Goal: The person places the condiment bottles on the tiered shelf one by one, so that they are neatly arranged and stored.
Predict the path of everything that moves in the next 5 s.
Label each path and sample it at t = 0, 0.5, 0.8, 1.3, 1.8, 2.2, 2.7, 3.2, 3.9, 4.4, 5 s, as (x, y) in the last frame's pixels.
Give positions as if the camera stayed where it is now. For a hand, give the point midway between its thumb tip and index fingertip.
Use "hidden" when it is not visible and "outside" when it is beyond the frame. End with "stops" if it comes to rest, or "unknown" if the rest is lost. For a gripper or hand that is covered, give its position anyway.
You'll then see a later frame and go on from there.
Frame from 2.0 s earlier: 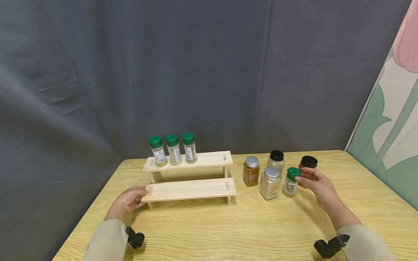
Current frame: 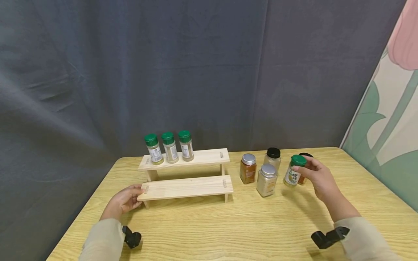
green-capped spice bottle: (295, 170) (295, 163) (286, 159) (268, 155) (241, 151) (227, 149) (215, 146) (208, 145) stops
right hand: (299, 163) (300, 155) (292, 151) (273, 147) (245, 142) (230, 140) (219, 137) (211, 136) (206, 136) (213, 134) (228, 136)

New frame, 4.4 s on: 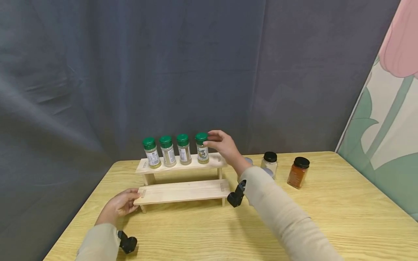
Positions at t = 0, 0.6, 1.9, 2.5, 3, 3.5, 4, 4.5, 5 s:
right hand: (211, 137) (225, 140) (287, 145) (311, 153) (317, 158) (308, 161) stops

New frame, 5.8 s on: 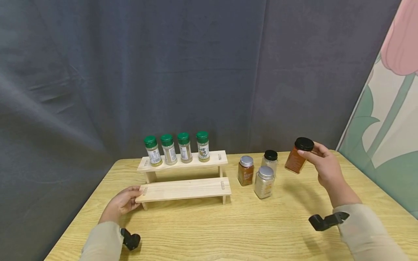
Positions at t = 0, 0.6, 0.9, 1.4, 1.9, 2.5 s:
black-lidded jar of red spice: (298, 155) (277, 152) (263, 156) (243, 161) (225, 167) (207, 173)
right hand: (307, 148) (285, 145) (271, 149) (249, 153) (230, 159) (212, 164)

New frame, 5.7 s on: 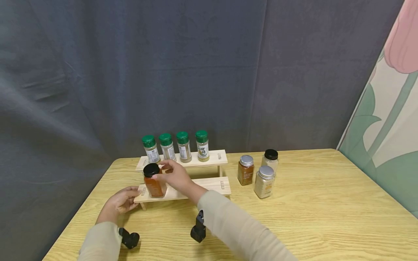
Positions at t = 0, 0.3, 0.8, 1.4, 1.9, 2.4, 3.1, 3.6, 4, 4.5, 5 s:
right hand: (161, 170) (164, 169) (182, 169) (206, 173) (227, 176) (246, 177) (276, 170) (282, 166) (274, 168) (269, 172) (269, 172)

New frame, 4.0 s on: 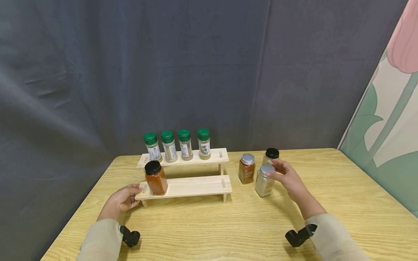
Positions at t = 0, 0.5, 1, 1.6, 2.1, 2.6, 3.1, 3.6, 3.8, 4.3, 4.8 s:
silver-lidded jar of pale spice: (265, 181) (265, 180) (265, 180) (263, 180) (257, 180) (248, 179) (232, 179) (215, 179) (210, 179) (200, 178) (193, 177)
right hand: (275, 167) (270, 171) (270, 171) (268, 171) (262, 173) (252, 171) (236, 172) (218, 170) (213, 170) (202, 169) (194, 167)

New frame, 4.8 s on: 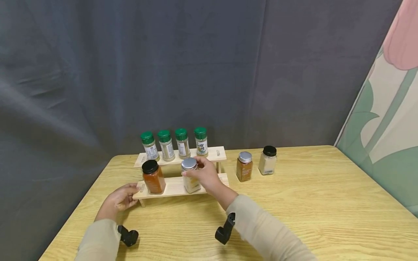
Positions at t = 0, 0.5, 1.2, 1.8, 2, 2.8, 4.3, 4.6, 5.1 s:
silver-lidded jar of pale spice: (191, 175) (183, 174) (174, 175) stops
right hand: (192, 166) (183, 166) (174, 167) (184, 167) (190, 166) (233, 158) (281, 152) (278, 153) (276, 152)

